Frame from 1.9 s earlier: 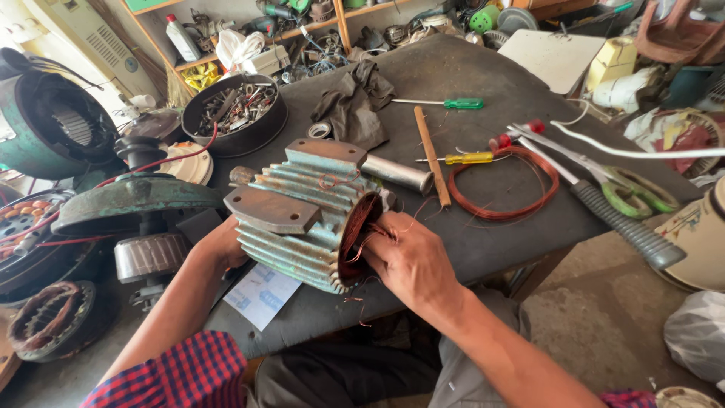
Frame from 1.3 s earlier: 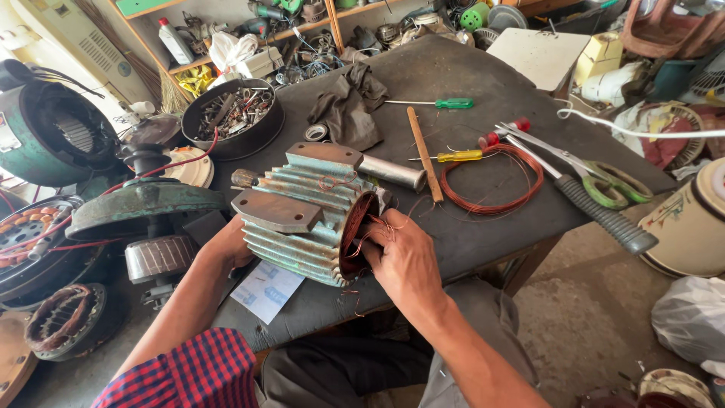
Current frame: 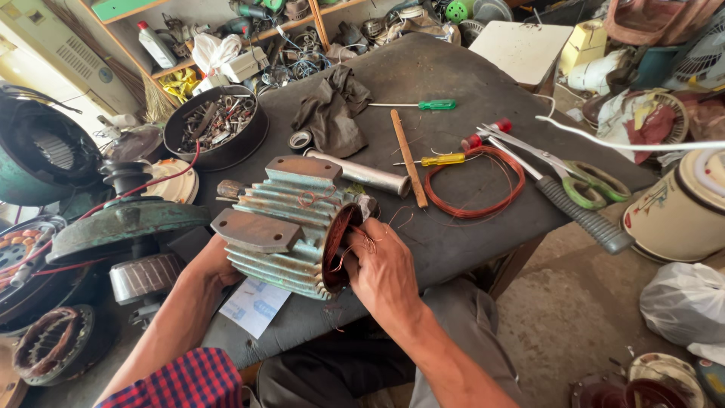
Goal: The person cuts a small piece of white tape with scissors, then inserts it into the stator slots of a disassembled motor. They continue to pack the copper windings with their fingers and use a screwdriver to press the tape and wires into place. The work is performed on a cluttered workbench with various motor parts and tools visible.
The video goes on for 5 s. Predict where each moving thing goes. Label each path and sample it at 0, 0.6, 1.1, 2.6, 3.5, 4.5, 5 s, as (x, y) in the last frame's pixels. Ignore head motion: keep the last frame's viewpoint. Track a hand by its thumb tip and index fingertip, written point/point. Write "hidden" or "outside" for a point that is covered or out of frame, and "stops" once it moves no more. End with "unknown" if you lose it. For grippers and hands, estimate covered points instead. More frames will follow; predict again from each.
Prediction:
left hand: (268, 224)/(278, 221) (258, 221)/(268, 220) (239, 213)/(243, 203) (261, 228)/(273, 221) (269, 229)/(278, 219) (263, 219)/(256, 188) (267, 210)/(271, 181)
right hand: (348, 254)/(346, 236) (335, 244)/(338, 227) (353, 253)/(355, 234) (357, 259)/(350, 235) (353, 249)/(350, 237) (367, 251)/(371, 238) (370, 251)/(379, 234)

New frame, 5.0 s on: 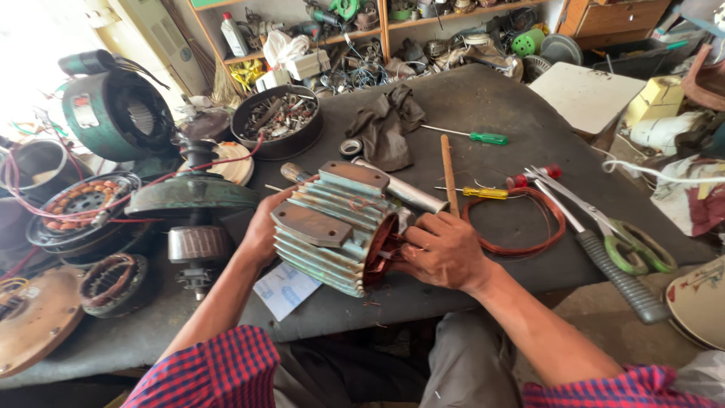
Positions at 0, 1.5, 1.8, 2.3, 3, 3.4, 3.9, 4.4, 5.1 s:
teal finned motor stator housing: (334, 229) (336, 227) (337, 225) (337, 225) (337, 224) (337, 225) (337, 228) (335, 230) (319, 226)
left hand: (307, 206)/(316, 180) (305, 227)/(309, 203) (306, 224)/(310, 202) (305, 221)/(310, 204) (304, 220)/(309, 198) (306, 220)/(311, 200) (321, 231)/(328, 218) (308, 230)/(320, 217) (298, 216)/(309, 214)
right hand: (395, 265)/(408, 251) (422, 257)/(409, 225) (426, 226)/(411, 215) (428, 218)/(422, 206) (393, 250)/(404, 224) (398, 241)/(400, 225) (390, 269)/(387, 249) (386, 266)/(384, 250) (372, 259)/(376, 253)

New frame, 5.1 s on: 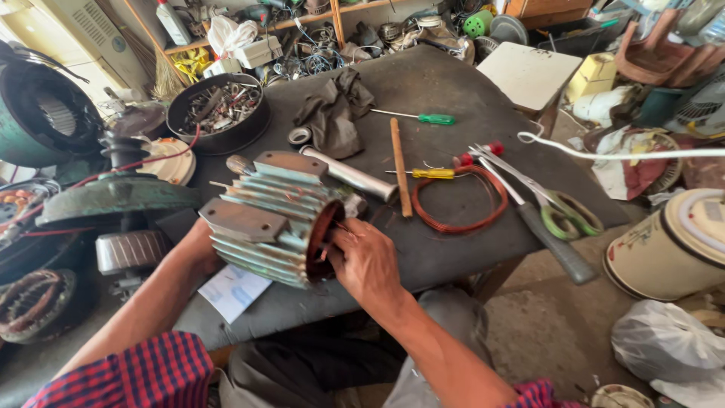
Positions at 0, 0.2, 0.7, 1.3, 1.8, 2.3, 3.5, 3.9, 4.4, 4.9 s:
teal finned motor stator housing: (273, 220) (270, 217) (266, 219) (256, 224) (272, 224) (285, 222) (278, 220) (274, 220) (284, 223) (291, 222)
left hand: (252, 211)/(264, 208) (250, 210)/(259, 208) (248, 222)/(251, 211) (236, 230)/(245, 224) (257, 229)/(263, 222) (263, 221)/(269, 211) (260, 233)/(272, 216) (256, 228)/(262, 215) (267, 237)/(279, 219) (260, 226)/(267, 212)
right hand: (329, 249)/(332, 242) (334, 260)/(333, 238) (332, 260)/(345, 238) (327, 263)/(339, 244) (349, 272)/(344, 238) (336, 253)/(332, 235) (347, 272)/(344, 238) (339, 264)/(345, 243) (352, 266)/(359, 241) (342, 257)/(339, 234)

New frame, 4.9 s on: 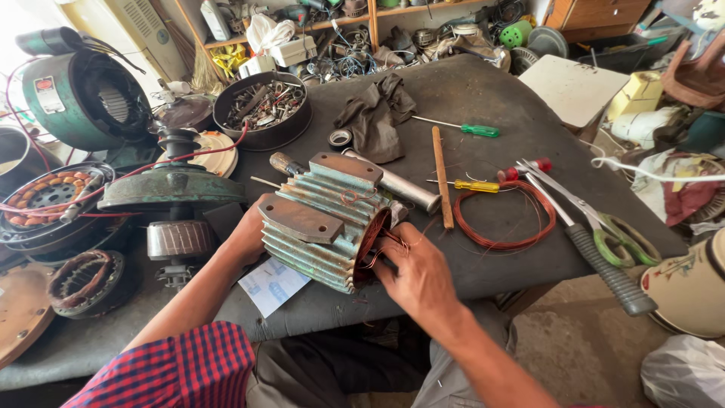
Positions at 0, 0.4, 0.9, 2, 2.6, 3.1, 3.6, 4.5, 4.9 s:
teal finned motor stator housing: (324, 222) (324, 224) (319, 219) (259, 223) (259, 221) (291, 219) (307, 220) (329, 220) (332, 224)
left hand: (291, 224)/(298, 210) (294, 231)/(300, 217) (296, 218)/(307, 211) (248, 223)/(256, 217) (231, 215)/(240, 209) (272, 225)/(283, 216) (281, 218)/(291, 217) (302, 214)/(315, 207) (304, 225)/(319, 209)
right hand: (376, 262)/(376, 239) (377, 259)/(374, 240) (372, 256)/(373, 244) (346, 282)/(352, 243) (350, 283)/(360, 259) (362, 270)/(368, 241) (362, 257)/(361, 244) (376, 254)/(376, 243) (377, 259)/(377, 246)

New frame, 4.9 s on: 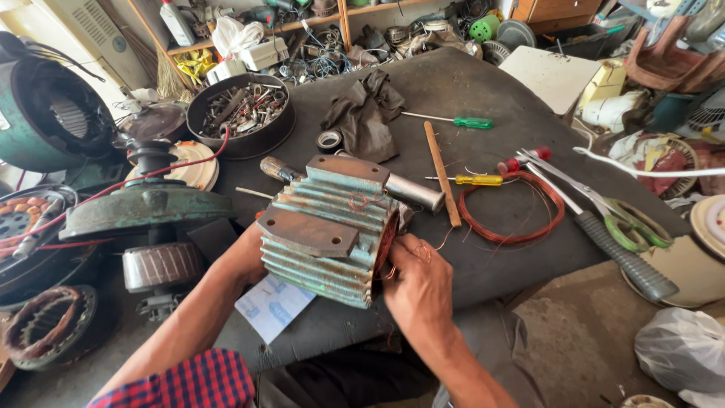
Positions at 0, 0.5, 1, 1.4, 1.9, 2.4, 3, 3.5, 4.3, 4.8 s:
teal finned motor stator housing: (328, 231) (311, 218) (310, 220) (305, 218) (288, 225) (281, 234) (299, 233) (314, 224) (313, 219) (275, 230)
left hand: (298, 234)/(312, 216) (281, 220)/(296, 215) (274, 211)/(292, 208) (275, 228)/(286, 222) (264, 251)/(275, 237) (255, 268)/(265, 258) (270, 240)/(285, 238) (290, 224)/(304, 220) (283, 223)/(293, 220) (217, 224)/(227, 215)
right hand: (382, 264)/(381, 251) (369, 249)/(372, 240) (363, 252)/(362, 244) (374, 257)/(374, 240) (374, 271)/(377, 249) (381, 273)/(388, 253) (370, 262)/(362, 246) (374, 254)/(372, 243) (372, 246)/(374, 243) (374, 263)/(369, 239)

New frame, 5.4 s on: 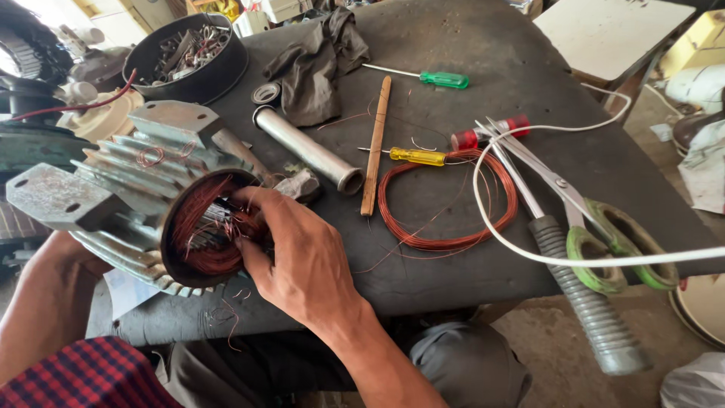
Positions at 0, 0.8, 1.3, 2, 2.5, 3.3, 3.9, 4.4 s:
teal finned motor stator housing: (145, 202) (141, 199) (162, 203) (178, 203) (220, 201) (288, 203) (326, 202) (298, 193)
left hand: (149, 215)/(157, 197) (155, 227)/(165, 197) (169, 242)/(184, 214) (179, 216)/(197, 203) (213, 223)/(236, 210) (252, 196)/(265, 178) (266, 189)/(255, 133) (266, 189)/(280, 173)
right hand: (240, 241)/(244, 195) (239, 234)/(254, 217) (253, 231)/(268, 225) (268, 230)/(271, 210) (282, 241)/(297, 215) (333, 245)/(322, 229) (380, 230)/(371, 200) (339, 226)/(339, 208)

